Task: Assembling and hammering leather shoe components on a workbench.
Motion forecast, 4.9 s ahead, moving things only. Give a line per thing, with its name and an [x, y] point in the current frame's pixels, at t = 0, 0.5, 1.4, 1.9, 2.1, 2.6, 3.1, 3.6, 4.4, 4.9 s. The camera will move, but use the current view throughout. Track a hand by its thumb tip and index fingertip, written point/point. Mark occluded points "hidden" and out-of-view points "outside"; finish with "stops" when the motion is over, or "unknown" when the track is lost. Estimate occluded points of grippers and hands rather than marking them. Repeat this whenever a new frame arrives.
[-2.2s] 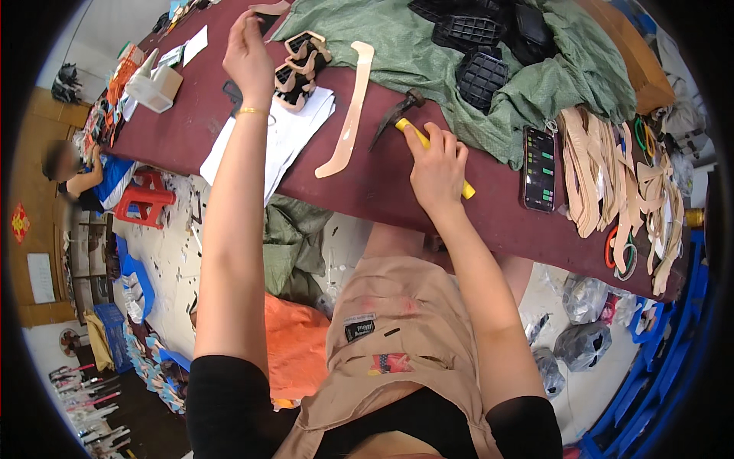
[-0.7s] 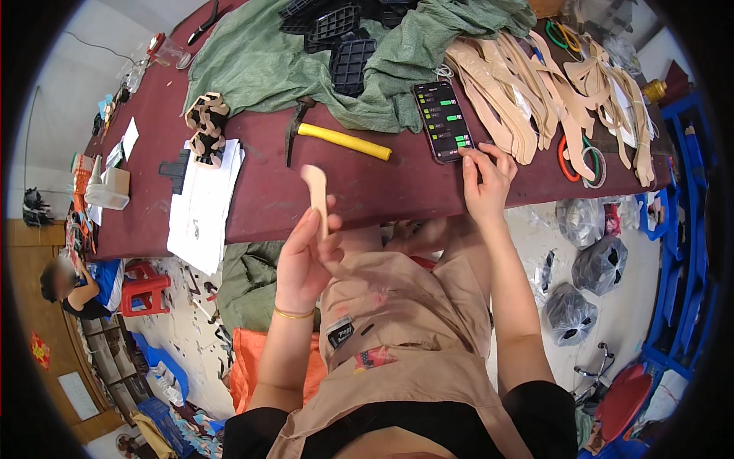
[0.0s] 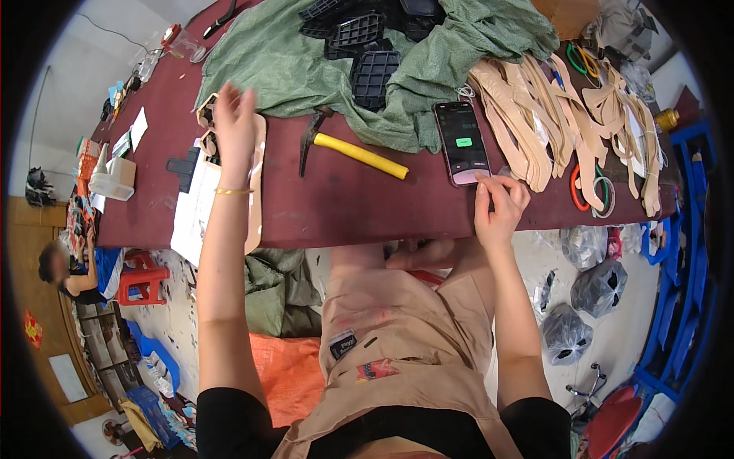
beige leather strip: [257, 184] [257, 184] [257, 184] [257, 184] [255, 120] [281, 189] [350, 238] [367, 238] [503, 281] [377, 178]
beige leather strip: [257, 184] [257, 184] [257, 184] [257, 184] [255, 120] [282, 188] [349, 239] [366, 239] [245, 231] [274, 174]
black plastic heel block: [374, 78] [384, 70] [332, 78] stops
left hand: [249, 91]/[232, 84] [381, 71]/[367, 59] [416, 103]/[400, 84] [380, 97]/[377, 88] [262, 119]/[250, 120] [284, 202]/[288, 182] [345, 268]/[347, 223] [357, 266]/[363, 227] [210, 175]/[213, 164] [384, 196]/[395, 174]
right hand: [482, 187]/[481, 175] [481, 192]/[481, 180] [480, 188]/[481, 176] [481, 187]/[481, 175] [484, 186]/[483, 175] [483, 182]/[484, 171] [354, 245]/[358, 240] [371, 245]/[373, 243] [592, 303]/[586, 288] [431, 209]/[417, 187]

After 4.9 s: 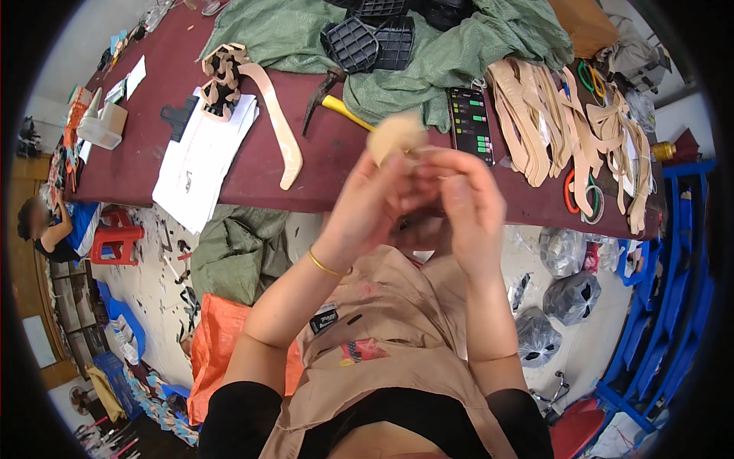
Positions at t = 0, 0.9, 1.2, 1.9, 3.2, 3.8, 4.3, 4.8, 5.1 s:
beige leather strip: [398, 138] [493, 205] [475, 233] [455, 195] [313, 291] [397, 255] [393, 245] [391, 277] [388, 297]
black plastic heel block: [351, 45] [364, 48] [341, 51] [385, 248] [462, 246] [376, 208] [371, 206] [376, 228] [375, 247]
left hand: [400, 158]/[411, 140] [387, 37]/[344, 15] [337, 26]/[336, 34] [366, 237]/[380, 221] [450, 267]/[451, 243] [359, 210]/[357, 201] [355, 217]/[353, 203] [362, 239]/[373, 213] [364, 257]/[378, 220]
right hand: [451, 174]/[437, 153] [468, 204]/[453, 195] [484, 214]/[467, 208] [414, 217]/[410, 196] [268, 312]/[266, 286] [403, 255]/[416, 243] [400, 244]/[417, 238] [404, 257]/[409, 241] [406, 252]/[411, 238]

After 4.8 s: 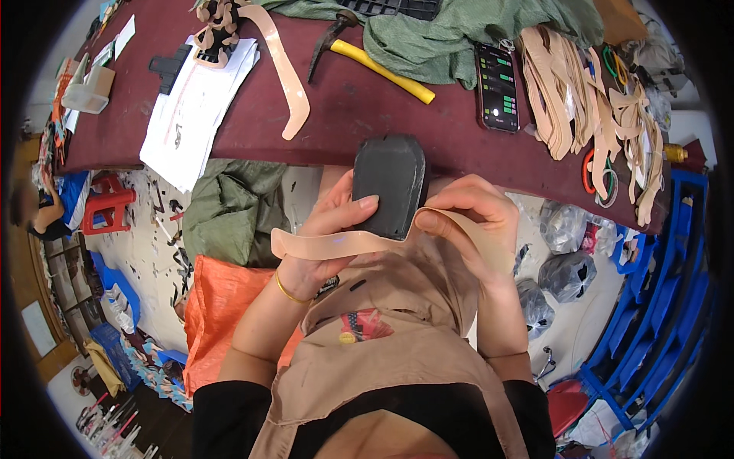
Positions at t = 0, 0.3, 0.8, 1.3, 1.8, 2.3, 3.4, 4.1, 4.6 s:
beige leather strip: [404, 242] [401, 265] [402, 259] [408, 224] [360, 88] [390, 236] [317, 227] [329, 216] [336, 198]
black plastic heel block: [389, 186] [388, 207] [371, 214] [348, 236] [330, 151] [422, 143] [357, 212] [361, 199] [368, 207]
left hand: [376, 199]/[386, 170] [377, 220]/[392, 178] [351, 250]/[378, 175] [333, 285]/[337, 185] [306, 248]/[276, 145] [381, 271]/[327, 205] [291, 147]/[301, 134] [298, 152]/[325, 147] [325, 150]/[341, 164]
right hand: [423, 221]/[429, 204] [427, 216]/[433, 200] [420, 188]/[423, 172] [368, 156]/[363, 137] [409, 118]/[403, 89] [435, 147]/[446, 87] [356, 217]/[357, 163] [372, 232]/[379, 146] [357, 159]/[348, 145]

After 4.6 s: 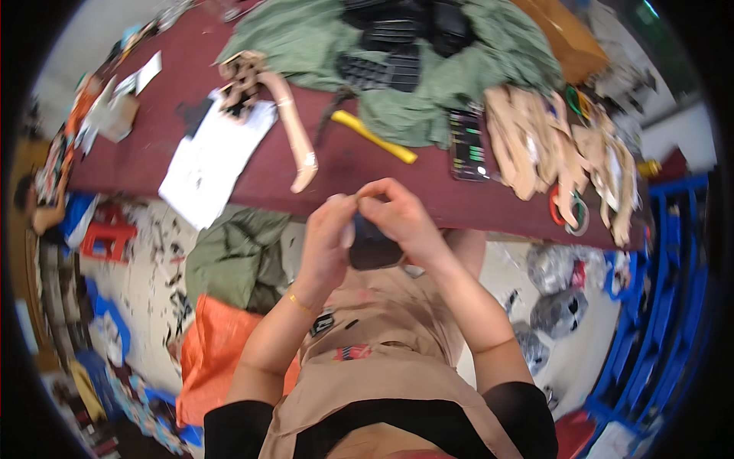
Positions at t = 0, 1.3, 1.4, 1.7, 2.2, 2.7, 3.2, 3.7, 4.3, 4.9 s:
beige leather strip: [350, 235] [411, 257] [371, 280] [383, 228] [387, 234] [405, 260] [298, 218] [292, 222] [333, 189] [310, 255]
black plastic heel block: [374, 243] [399, 275] [375, 275] [419, 202] [420, 209] [410, 244] [327, 217] [323, 221] [350, 227] [325, 240]
left hand: [345, 197]/[356, 209] [342, 176]/[387, 167] [345, 172]/[390, 169] [330, 209]/[363, 172] [407, 253]/[387, 187] [352, 207]/[407, 233] [276, 185]/[330, 166] [275, 187]/[328, 169] [304, 203]/[353, 171] [293, 185]/[328, 208]
right hand: [367, 206]/[360, 196] [414, 212]/[416, 180] [419, 209]/[417, 177] [462, 177]/[430, 160] [464, 187]/[438, 177] [396, 291]/[410, 280] [478, 196]/[482, 187] [503, 188]/[499, 184] [368, 255]/[366, 271] [346, 255]/[359, 241]

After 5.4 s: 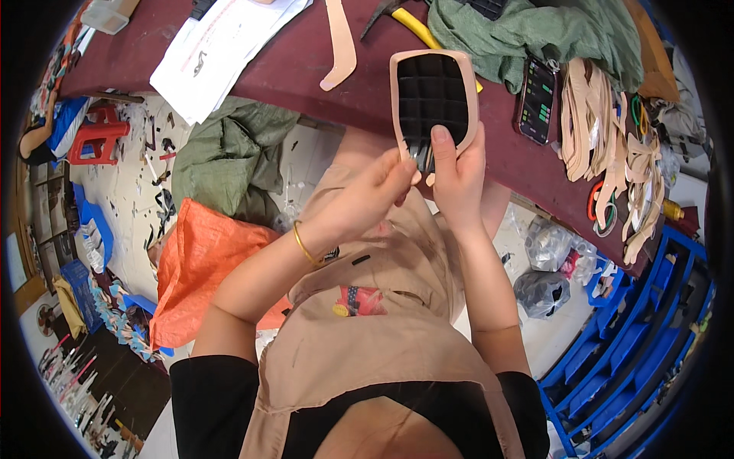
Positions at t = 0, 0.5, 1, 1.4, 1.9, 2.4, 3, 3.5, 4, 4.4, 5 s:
yellow-handled hammer: [415, 28] [415, 28] [415, 28] [415, 28] [421, 25] outside [455, 21] [459, 81] [446, 73] [459, 41] [459, 41]
beige leather strip: [430, 53] [423, 64] [438, 58] [417, 133] [386, 52] [408, 42] [399, 38] [398, 36] [399, 38] [386, 29] [365, 16]
black plastic heel block: [434, 106] [415, 117] [414, 95] [409, 110] [356, 82] [393, 77] [394, 69] [393, 70] [399, 63] [360, 64] [352, 22]
left hand: [414, 161]/[422, 177] [395, 85]/[401, 63] [411, 64]/[422, 51] [419, 76]/[430, 65] [343, 52]/[346, 47] [353, 75]/[366, 40] [383, 110]/[387, 102] [384, 116]/[389, 103] [376, 93]/[374, 89] [351, 30]/[356, 49] outside/[337, 3]
right hand: [440, 127]/[446, 122] [451, 118]/[420, 122] [462, 64]/[453, 67] [442, 72]/[447, 80] [417, 41]/[435, 34] [479, 13]/outside [457, 47]/[458, 10] [466, 112]/[466, 66] [449, 95]/[453, 58] [367, 21]/[373, 38] [410, 27]/[412, 23]

